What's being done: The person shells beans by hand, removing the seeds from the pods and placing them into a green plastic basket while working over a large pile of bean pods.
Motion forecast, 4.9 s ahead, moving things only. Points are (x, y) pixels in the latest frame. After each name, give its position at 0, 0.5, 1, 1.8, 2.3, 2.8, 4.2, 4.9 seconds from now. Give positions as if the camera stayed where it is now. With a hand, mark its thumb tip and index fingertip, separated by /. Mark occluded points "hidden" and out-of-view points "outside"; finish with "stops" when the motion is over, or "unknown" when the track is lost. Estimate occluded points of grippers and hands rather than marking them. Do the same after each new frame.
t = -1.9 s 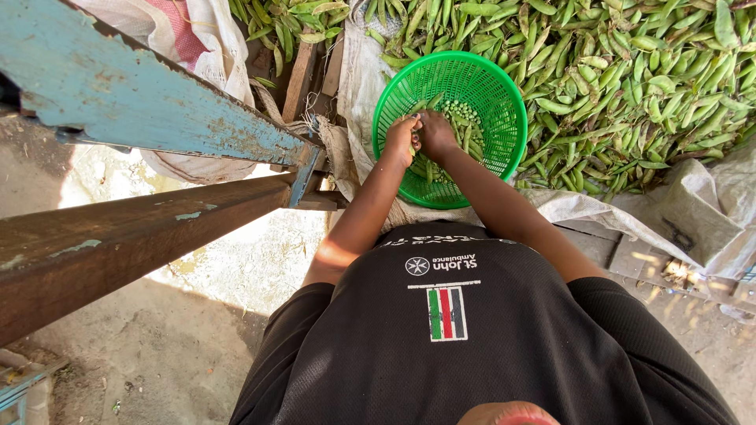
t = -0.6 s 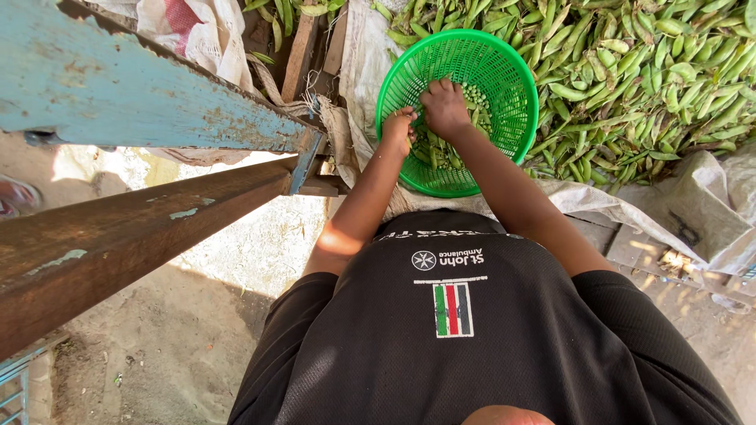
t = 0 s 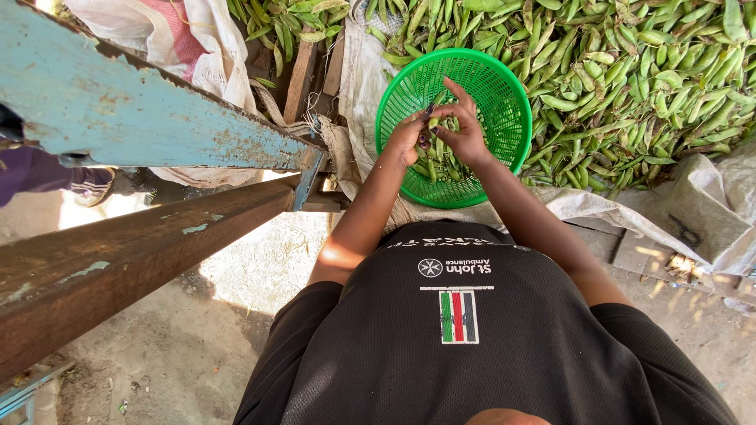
green bean pod: (433, 118) (438, 115) (453, 107) (457, 99) (455, 98) (455, 104) hidden hidden
left hand: (428, 114)/(433, 114) (437, 108)/(435, 105) (449, 101)/(455, 104) (451, 100)/(462, 94) (448, 93)/(453, 98) (453, 91)/(452, 91) (408, 106)/(416, 105) (420, 115)/(416, 112)
right hand: (431, 131)/(433, 117) (448, 122)/(446, 118) (451, 115)/(447, 118) (459, 99)/(454, 105) (461, 96)/(449, 106) (453, 114)/(439, 107) (450, 123)/(453, 119) (427, 128)/(426, 117)

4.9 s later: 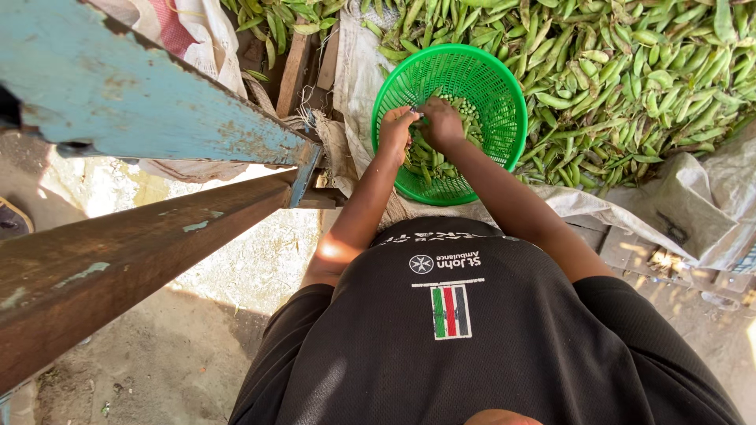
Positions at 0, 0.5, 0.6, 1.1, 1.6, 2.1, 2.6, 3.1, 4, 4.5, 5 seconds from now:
bunch of empty bean pods: (409, 146) (415, 135) hidden hidden hidden hidden (407, 108) (407, 134) (418, 109) hidden hidden
green bean pod: hidden (440, 105) (453, 92) (449, 104) (448, 98) (451, 100) (410, 96) hidden hidden hidden hidden
green bean pod: hidden hidden hidden hidden hidden hidden hidden hidden (464, 82) (438, 101) (445, 100)
left hand: (413, 111)/(409, 107) (425, 105)/(423, 106) (436, 107)/(432, 109) (444, 99)/(449, 99) (445, 97)/(449, 94) (444, 96)/(447, 93) (398, 83)/(402, 85) (399, 99)/(407, 98) (440, 103)/(435, 96) (434, 93)/(433, 101) (441, 96)/(443, 98)
right hand: (420, 124)/(419, 112) (443, 107)/(445, 101) (448, 98)/(446, 95) (449, 105)/(440, 111) (452, 94)/(440, 106) (444, 99)/(438, 107) (455, 95)/(451, 87) (459, 124)/(476, 106) (458, 86)/(453, 85) (441, 103)/(436, 109) (443, 107)/(440, 108)

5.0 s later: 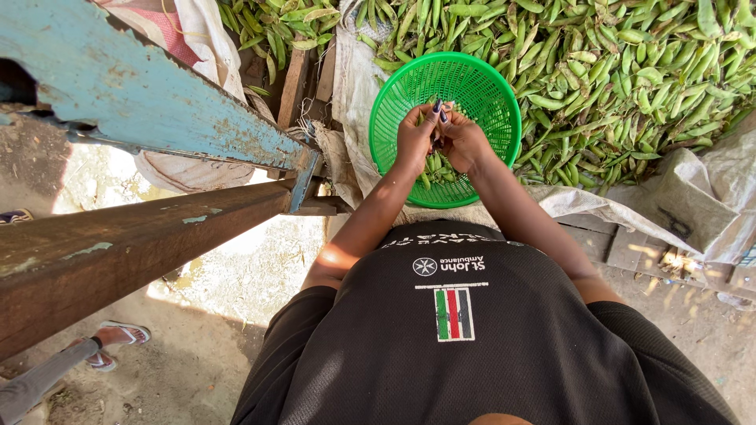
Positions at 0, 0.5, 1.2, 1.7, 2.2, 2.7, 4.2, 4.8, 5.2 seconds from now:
bunch of empty bean pods: hidden hidden (422, 147) (389, 127) (390, 148) (425, 131) (431, 116) (428, 110) (427, 107)
left hand: (437, 108)/(439, 110) (436, 110)/(443, 111) (440, 118)/(441, 112) (367, 99)/(378, 102) (377, 115)/(384, 118) (439, 113)/(437, 108) (450, 107)/(457, 95) (443, 103)/(454, 101) (438, 95)/(450, 91)
right hand: (440, 119)/(437, 120) (439, 119)/(434, 122) (442, 120)/(439, 118) (456, 111)/(455, 99) (449, 120)/(449, 116) (449, 104)/(451, 103) (451, 108)/(444, 113) (453, 101)/(447, 112) (448, 103)/(442, 106)

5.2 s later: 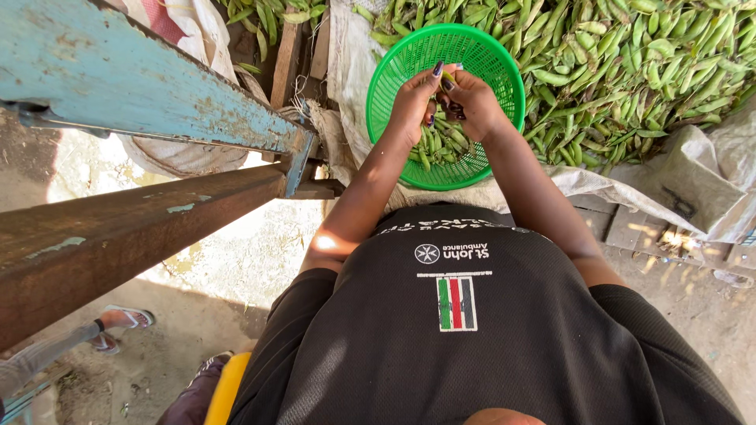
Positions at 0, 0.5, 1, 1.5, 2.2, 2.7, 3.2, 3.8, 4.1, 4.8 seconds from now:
bunch of empty bean pods: (426, 85) (424, 80) (421, 90) (410, 130) (423, 134) (419, 128) (423, 118) (430, 117) hidden hidden
green bean pod: (446, 78) (453, 85) (424, 86) hidden hidden hidden hidden hidden hidden hidden
left hand: (438, 73)/(450, 68) (447, 72)/(445, 56) (420, 67)/(426, 73) (396, 88)/(401, 94) (420, 91)/(430, 93) (414, 82)/(422, 90) (431, 86)/(427, 88) (434, 82)/(433, 88) (443, 84)/(440, 91) (442, 92)/(445, 91)
right hand: (448, 81)/(442, 84) (455, 84)/(447, 90) (451, 105)/(449, 98) (419, 144)/(417, 130) (436, 88)/(446, 77) (433, 93)/(441, 88) (441, 96)/(437, 92) (441, 95)/(437, 98) (448, 97)/(443, 96) (443, 90)/(440, 98)

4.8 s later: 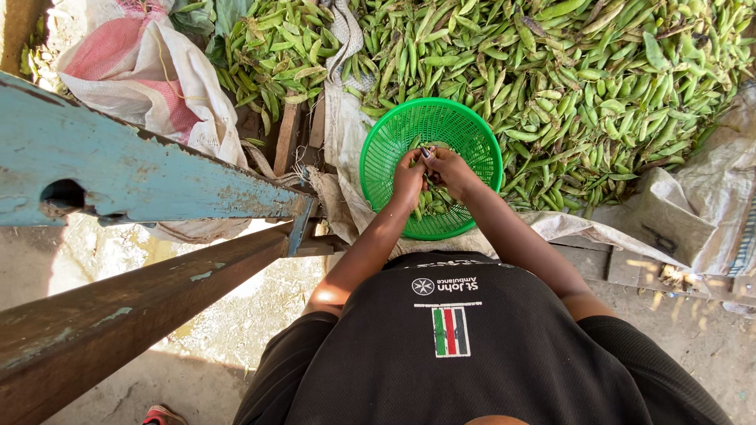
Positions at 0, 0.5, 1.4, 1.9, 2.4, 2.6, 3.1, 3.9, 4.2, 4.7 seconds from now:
bunch of empty bean pods: hidden hidden hidden (425, 163) (418, 163) (415, 162) (394, 177) (405, 190) (411, 186) hidden
green bean pod: (423, 155) (427, 155) (436, 156) (443, 156) (433, 150) (436, 160) hidden hidden hidden hidden
left hand: (425, 155)/(427, 153) (425, 152)/(427, 155) (437, 152)/(436, 148) (444, 155)/(441, 151) (428, 144)/(426, 145) (433, 150)/(431, 148) (376, 146)/(386, 149) (402, 152)/(404, 155) (416, 154)/(415, 156) (419, 157)/(414, 158)
right hand: (426, 154)/(423, 161) (434, 158)/(425, 160) (442, 157)/(434, 160) (440, 155)/(433, 156) (434, 154)/(427, 147) (430, 161)/(420, 162) (446, 152)/(450, 143) (437, 151)/(445, 145) (429, 159)/(432, 157) (433, 148)/(424, 147)

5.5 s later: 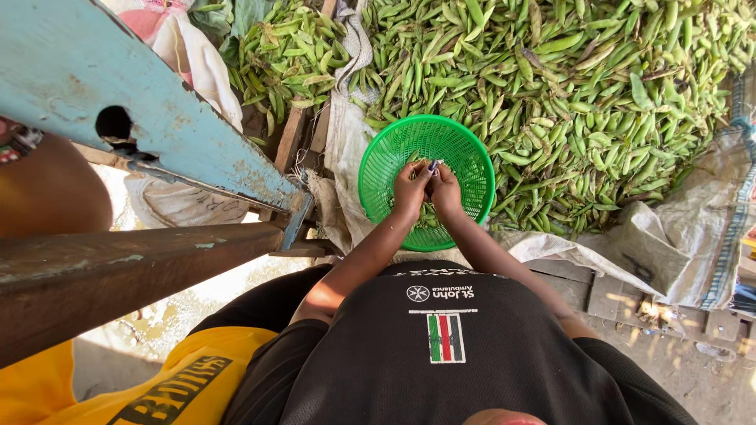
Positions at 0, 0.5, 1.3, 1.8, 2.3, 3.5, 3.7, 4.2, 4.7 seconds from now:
green bean pod: hidden hidden hidden hidden hidden (449, 161) (445, 159) (439, 149) (438, 146)
left hand: (430, 167)/(430, 165) (424, 168)/(430, 170) (427, 167)/(429, 163) (388, 156)/(401, 163) (390, 163)/(396, 175) (443, 166)/(441, 163) (438, 161)/(440, 155) (430, 146)/(434, 146) (429, 142)/(434, 139)
right hand: (434, 169)/(425, 168) (430, 169)/(423, 173) (433, 170)/(427, 171) (430, 195)/(446, 172) (433, 207)/(436, 201) (445, 162)/(437, 165) (447, 155)/(437, 160) (445, 146)/(434, 154) (434, 156)/(431, 153)

